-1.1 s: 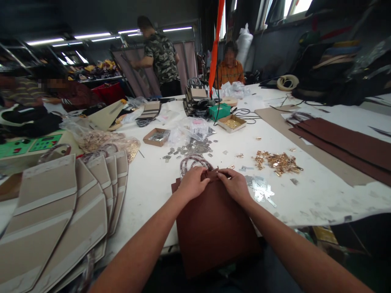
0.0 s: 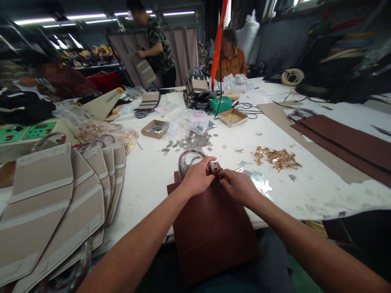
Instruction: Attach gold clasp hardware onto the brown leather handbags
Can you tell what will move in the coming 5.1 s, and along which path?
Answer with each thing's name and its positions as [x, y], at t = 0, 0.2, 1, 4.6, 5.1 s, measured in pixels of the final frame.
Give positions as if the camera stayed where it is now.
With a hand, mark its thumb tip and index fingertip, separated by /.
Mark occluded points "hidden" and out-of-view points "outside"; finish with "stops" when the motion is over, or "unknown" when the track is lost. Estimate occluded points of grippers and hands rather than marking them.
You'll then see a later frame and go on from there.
brown leather handbag panel with handles: [213, 226] [214, 227] [217, 209] [207, 217] [207, 217]
small gold clasp: hidden hidden hidden [205, 206] [199, 191]
left hand: [213, 177]/[217, 159] [214, 176]/[219, 160] [214, 198]/[218, 186] [205, 210]/[206, 204] [192, 197]/[189, 187]
right hand: [223, 181]/[218, 176] [222, 180]/[219, 175] [222, 168]/[227, 168] [204, 206]/[204, 208] [201, 191]/[200, 190]

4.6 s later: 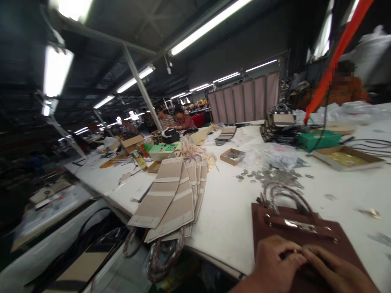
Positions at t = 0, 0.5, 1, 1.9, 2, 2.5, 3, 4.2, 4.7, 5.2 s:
brown leather handbag panel with handles: [302, 260] [302, 260] [311, 270] [310, 262] [308, 260] [303, 258] [303, 256] [305, 263] [308, 268] [308, 269]
small gold clasp: [299, 251] [291, 227] [282, 217] [306, 215] [303, 214] [294, 213] [293, 213] [294, 217] stops
left hand: [301, 256]/[302, 249] [280, 229]/[274, 216] [276, 216]/[256, 196] [261, 201]/[280, 207] [260, 201]/[280, 206] [261, 199]/[282, 206] [262, 199]/[283, 205] [266, 205]/[281, 208] stops
right hand: [298, 250]/[294, 253] [295, 227]/[290, 226] [290, 218]/[280, 215] [309, 216]/[298, 210] [307, 215]/[296, 208] [297, 214]/[288, 212] [299, 217]/[286, 212] [297, 218]/[293, 218] [296, 219]/[292, 219] [295, 220]/[290, 220]

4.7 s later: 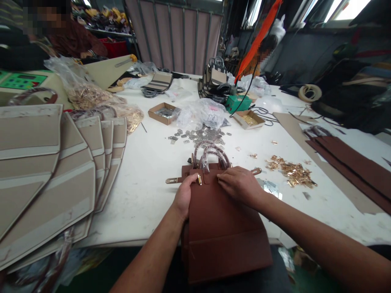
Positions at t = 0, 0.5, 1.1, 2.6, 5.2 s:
beige bag panel with white strips: [26, 163] [26, 163] [26, 163] [26, 163] [84, 210]
right hand: [221, 181]/[218, 181] [220, 182]/[216, 182] [220, 180]/[219, 183] [226, 189]/[218, 181] [199, 195]/[183, 194]

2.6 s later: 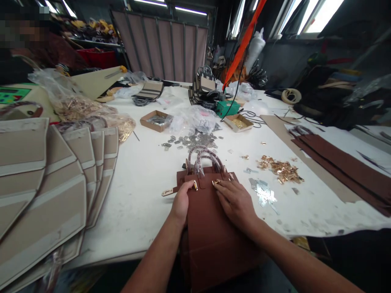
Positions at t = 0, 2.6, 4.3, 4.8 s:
beige bag panel with white strips: [20, 173] [74, 229] outside outside
right hand: [220, 192]/[212, 185] [193, 199]/[179, 200] unknown

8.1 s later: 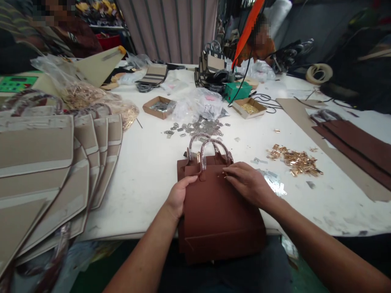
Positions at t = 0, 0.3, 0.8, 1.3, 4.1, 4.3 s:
brown leather handbag panel with handles: [221, 212] [211, 209] [206, 213] [207, 210] [224, 216] [240, 215]
left hand: [197, 179]/[207, 177] [198, 180]/[208, 179] [199, 180]/[209, 178] [199, 181]/[209, 178] [201, 183]/[202, 177] [205, 178]/[201, 167]
right hand: [229, 177]/[221, 172] [223, 177]/[214, 173] [223, 180]/[215, 176] [222, 178]/[214, 175] [219, 179]/[211, 173] [253, 172]/[248, 166]

